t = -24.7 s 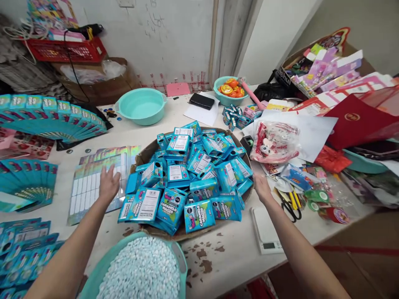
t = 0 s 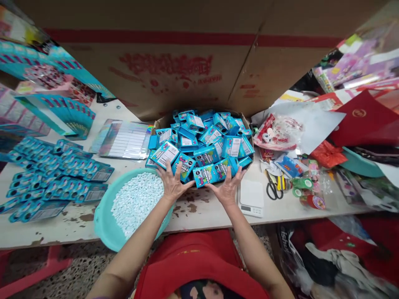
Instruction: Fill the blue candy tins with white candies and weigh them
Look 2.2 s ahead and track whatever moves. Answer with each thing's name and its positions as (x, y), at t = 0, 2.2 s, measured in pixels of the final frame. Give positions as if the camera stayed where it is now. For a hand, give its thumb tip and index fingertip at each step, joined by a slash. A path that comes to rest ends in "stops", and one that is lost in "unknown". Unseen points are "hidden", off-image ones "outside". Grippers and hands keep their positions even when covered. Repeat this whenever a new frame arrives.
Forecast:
right hand: (207, 181)/(229, 167) (209, 171)/(214, 157)

